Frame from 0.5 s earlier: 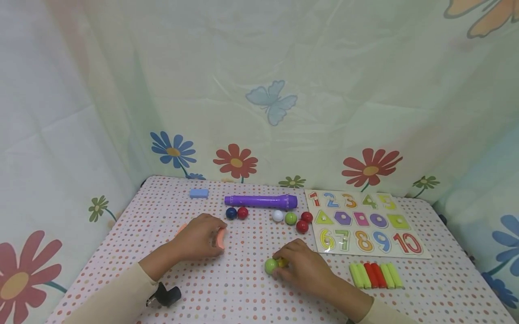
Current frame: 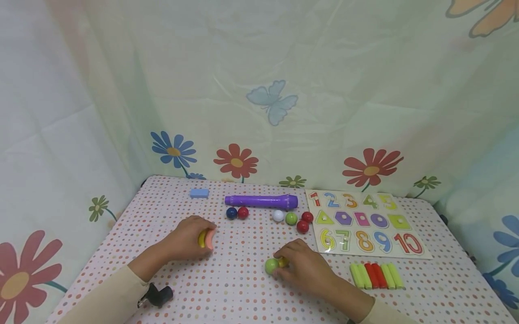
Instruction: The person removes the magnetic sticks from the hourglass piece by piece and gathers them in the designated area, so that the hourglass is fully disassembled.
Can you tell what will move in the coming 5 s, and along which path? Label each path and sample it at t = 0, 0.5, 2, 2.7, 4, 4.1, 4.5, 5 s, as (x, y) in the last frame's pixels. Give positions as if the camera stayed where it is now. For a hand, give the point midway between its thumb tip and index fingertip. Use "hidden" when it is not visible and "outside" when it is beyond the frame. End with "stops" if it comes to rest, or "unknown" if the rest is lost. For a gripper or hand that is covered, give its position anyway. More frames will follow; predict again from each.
green magnetic ball: (271, 265) (271, 265) (248, 238) (220, 212) hidden hidden (220, 207) (220, 207)
yellow curved magnetic stick: (283, 262) (287, 255) (286, 256) (286, 256) (281, 251) (277, 252) (268, 251) (268, 254)
left hand: (225, 239) (246, 246) (261, 238) (233, 212) (244, 216) (251, 223) (274, 248) (286, 255)
right hand: (285, 266) (297, 258) (296, 259) (295, 257) (287, 254) (285, 254) (287, 252) (297, 259)

